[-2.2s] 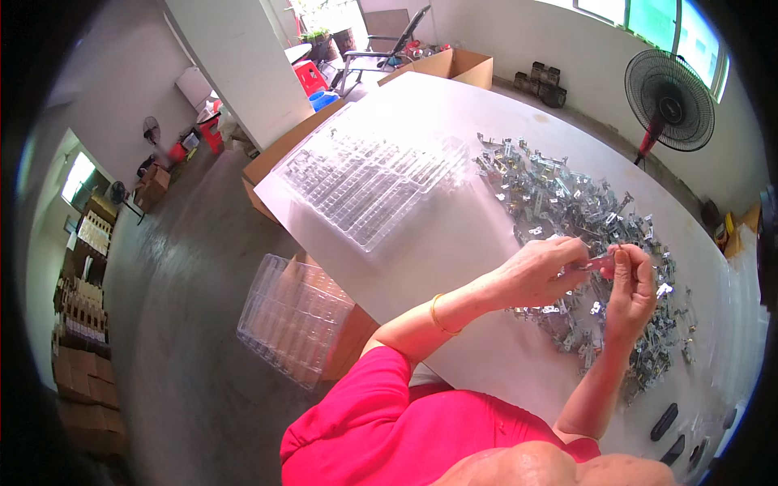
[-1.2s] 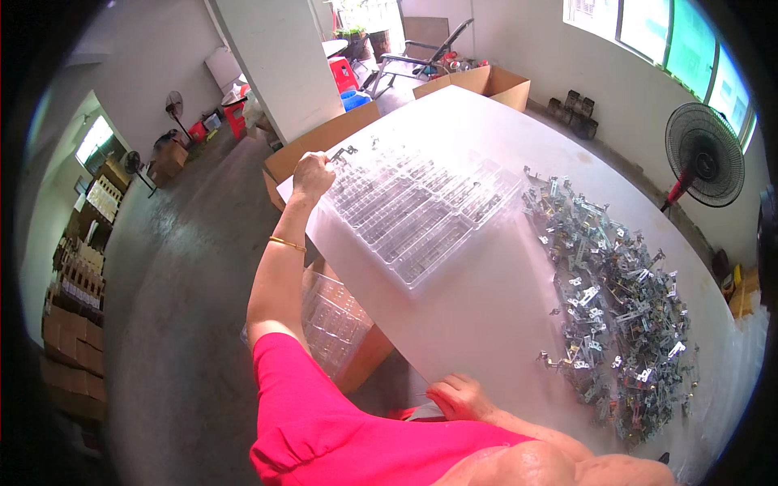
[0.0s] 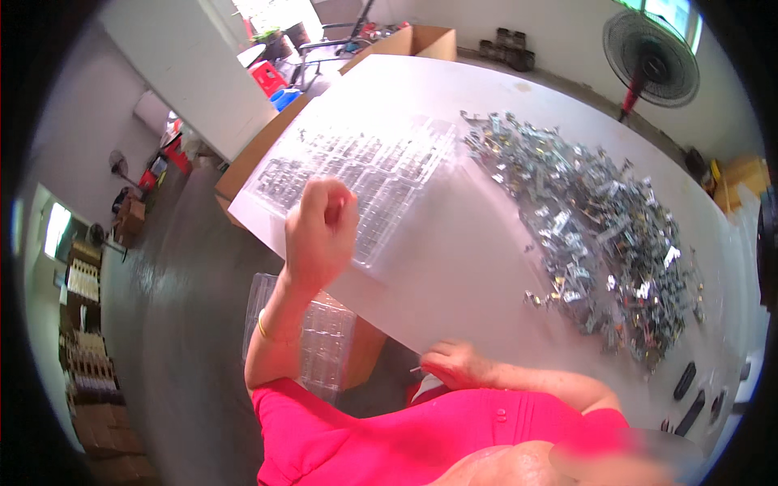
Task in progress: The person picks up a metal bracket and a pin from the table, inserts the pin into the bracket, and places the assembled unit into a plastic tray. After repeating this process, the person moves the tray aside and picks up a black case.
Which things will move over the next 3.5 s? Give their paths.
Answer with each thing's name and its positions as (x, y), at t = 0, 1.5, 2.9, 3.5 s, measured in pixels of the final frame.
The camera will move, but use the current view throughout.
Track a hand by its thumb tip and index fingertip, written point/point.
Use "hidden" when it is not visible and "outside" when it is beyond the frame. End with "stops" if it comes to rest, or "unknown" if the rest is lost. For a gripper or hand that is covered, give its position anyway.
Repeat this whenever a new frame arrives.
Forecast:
left hand: (351, 199)/(343, 194) outside (575, 430)/(574, 428) (537, 295)/(537, 282)
right hand: (428, 377)/(430, 366) (429, 385)/(420, 373) (427, 399)/(430, 389) (449, 407)/(455, 398)

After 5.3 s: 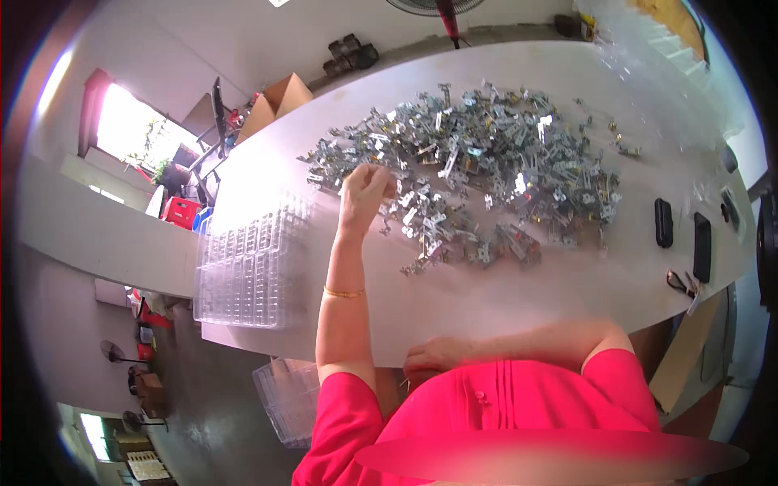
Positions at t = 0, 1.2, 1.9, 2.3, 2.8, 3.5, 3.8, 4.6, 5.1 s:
small metal bracket: (391, 180) (409, 168) (425, 182) (398, 172) (403, 171) (430, 186) (439, 191) (421, 186) (408, 166)
thin metal pin: (404, 383) (429, 160) (435, 162) (424, 162) (427, 164) (431, 168) hidden hidden hidden
left hand: (384, 171)/(387, 178) (401, 172)/(407, 175) (420, 185)/(421, 187) (382, 173)/(394, 177) (391, 175)/(399, 179) (410, 191)/(408, 194) (425, 205)/(426, 207) (392, 172)/(419, 178) (386, 172)/(408, 158)
right hand: (416, 383)/(414, 375) (439, 159)/(444, 155) (443, 156)/(445, 152) (439, 164)/(443, 162) (440, 167)/(445, 164) (446, 167)/(432, 173) (443, 174)/(445, 186) (445, 167)/(445, 169) (449, 151)/(448, 159)

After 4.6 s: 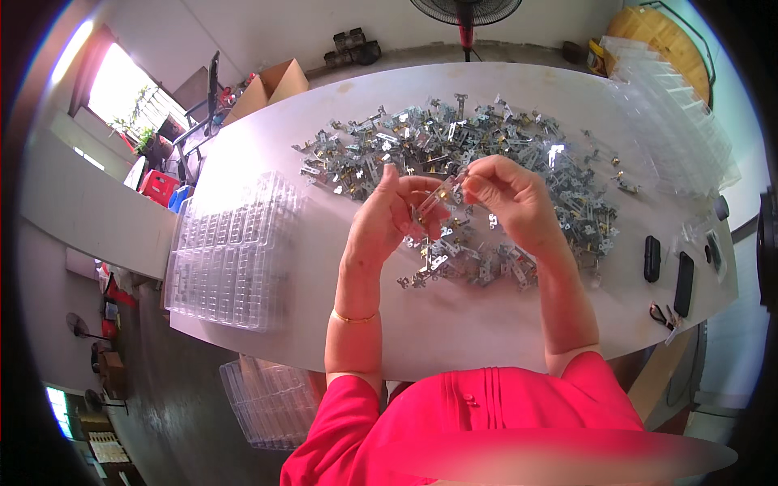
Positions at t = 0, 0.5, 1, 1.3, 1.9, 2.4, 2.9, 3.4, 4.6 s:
small metal bracket: (439, 198) (428, 175) (429, 184) (430, 184) (435, 189) (424, 185) (429, 182) (440, 193) (457, 188)
left hand: (410, 178)/(435, 189) (406, 178)/(429, 166) (418, 178)/(432, 198) (423, 180)/(432, 199) (435, 192)/(433, 204) (424, 182)/(430, 201) (415, 179)/(426, 199) (430, 190)/(430, 205) (435, 201)/(438, 197)
right hand: (471, 183)/(468, 185) (472, 166)/(468, 174) (453, 189)/(456, 186) (453, 190)/(458, 187) (450, 193)/(455, 186) (465, 181)/(468, 182) (456, 190)/(462, 189) (460, 191)/(461, 189) (479, 170)/(477, 175)

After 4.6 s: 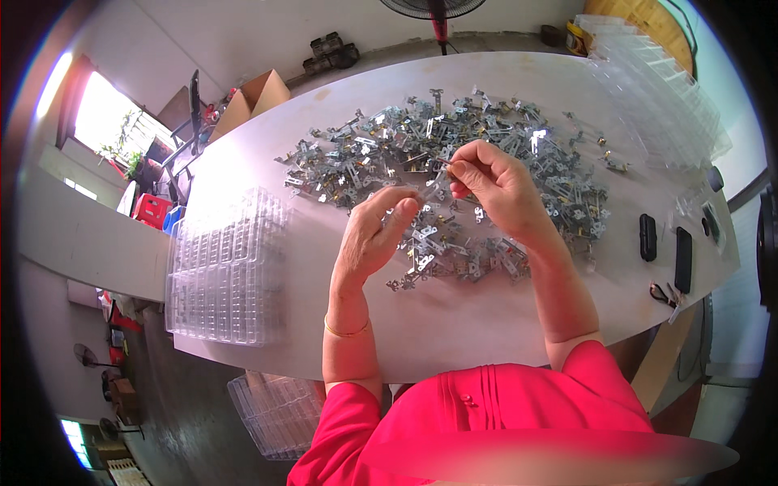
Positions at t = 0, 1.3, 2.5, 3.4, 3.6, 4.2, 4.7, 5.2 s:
small metal bracket: (434, 186) (445, 163) (184, 250) (185, 239) (192, 240) hidden hidden hidden
left hand: (413, 202)/(416, 197) (424, 192)/(421, 184) (190, 267)/(192, 268) (186, 244)/(182, 248) (191, 245)/(187, 249) (309, 279)/(304, 270) (382, 229)/(364, 224) (375, 229)/(370, 230)
right hand: (454, 165)/(452, 170) (478, 155)/(475, 151) (360, 376)/(353, 374) (366, 396)/(350, 395) (371, 400)/(356, 398) (352, 408)/(355, 401) (380, 417)/(376, 411) (379, 417)/(371, 410)

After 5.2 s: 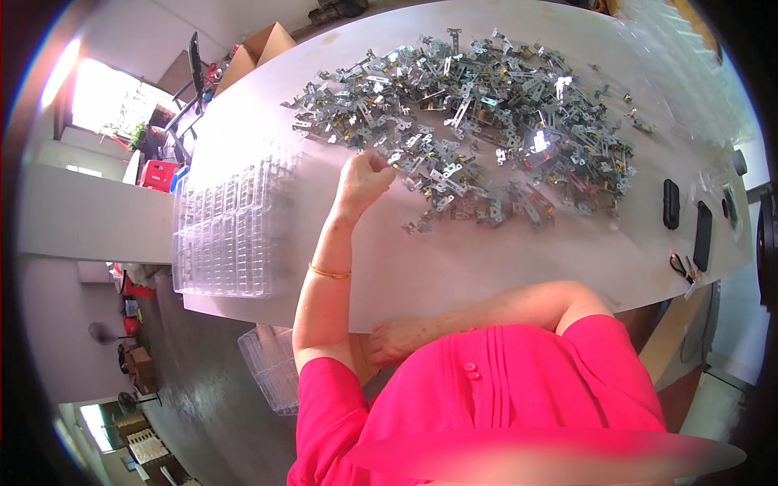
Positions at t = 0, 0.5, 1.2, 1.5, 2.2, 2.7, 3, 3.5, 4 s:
small metal bracket: (399, 162) (392, 151) (404, 148) (397, 147) (362, 159) (376, 170) (406, 157) (451, 134) (427, 121)
left hand: (389, 169)/(383, 171) (375, 154)/(381, 161) (385, 161)/(382, 162) (386, 168)/(381, 166) (384, 168)/(385, 173) (355, 180)/(354, 184) (388, 166)/(389, 170) (447, 141)/(461, 155) (411, 126)/(427, 134)
right hand: (391, 370)/(383, 363) (391, 372)/(383, 364) (389, 371)/(383, 364) (390, 369)/(384, 362) (390, 370)/(385, 363) (394, 198)/(388, 191) (430, 150)/(429, 140) (464, 128)/(464, 129) (449, 129)/(453, 125)

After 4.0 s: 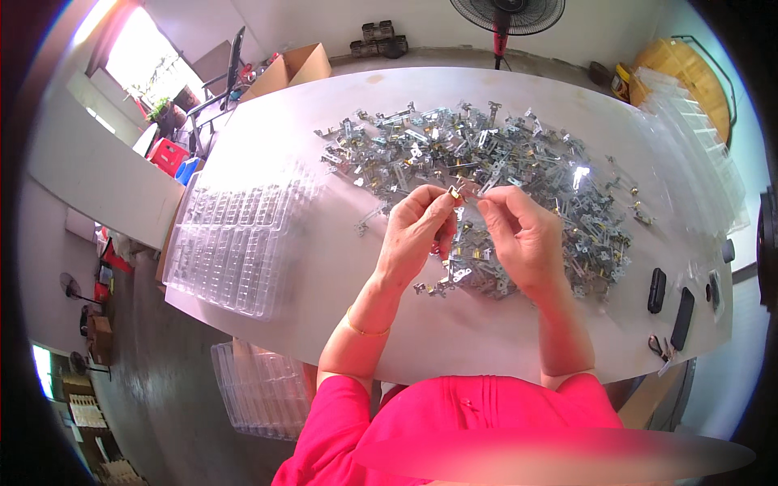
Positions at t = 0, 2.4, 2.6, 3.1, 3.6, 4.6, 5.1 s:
small metal bracket: (464, 193) (463, 200) (468, 204) (460, 226) (438, 209) (447, 188) (452, 200)
thin metal pin: hidden (472, 190) (476, 195) (470, 199) (463, 203) (466, 194) (472, 192)
left hand: (448, 194)/(459, 204) (442, 200)/(445, 199) (451, 209)/(453, 205) (448, 225)/(452, 220) (432, 199)/(439, 212) (449, 207)/(459, 186) (450, 209)/(456, 195)
right hand: (485, 206)/(489, 203) (484, 207)/(490, 198) (497, 204)/(489, 195) (475, 208)/(471, 211) (467, 225)/(472, 222) (477, 205)/(475, 204) (487, 203)/(492, 197)

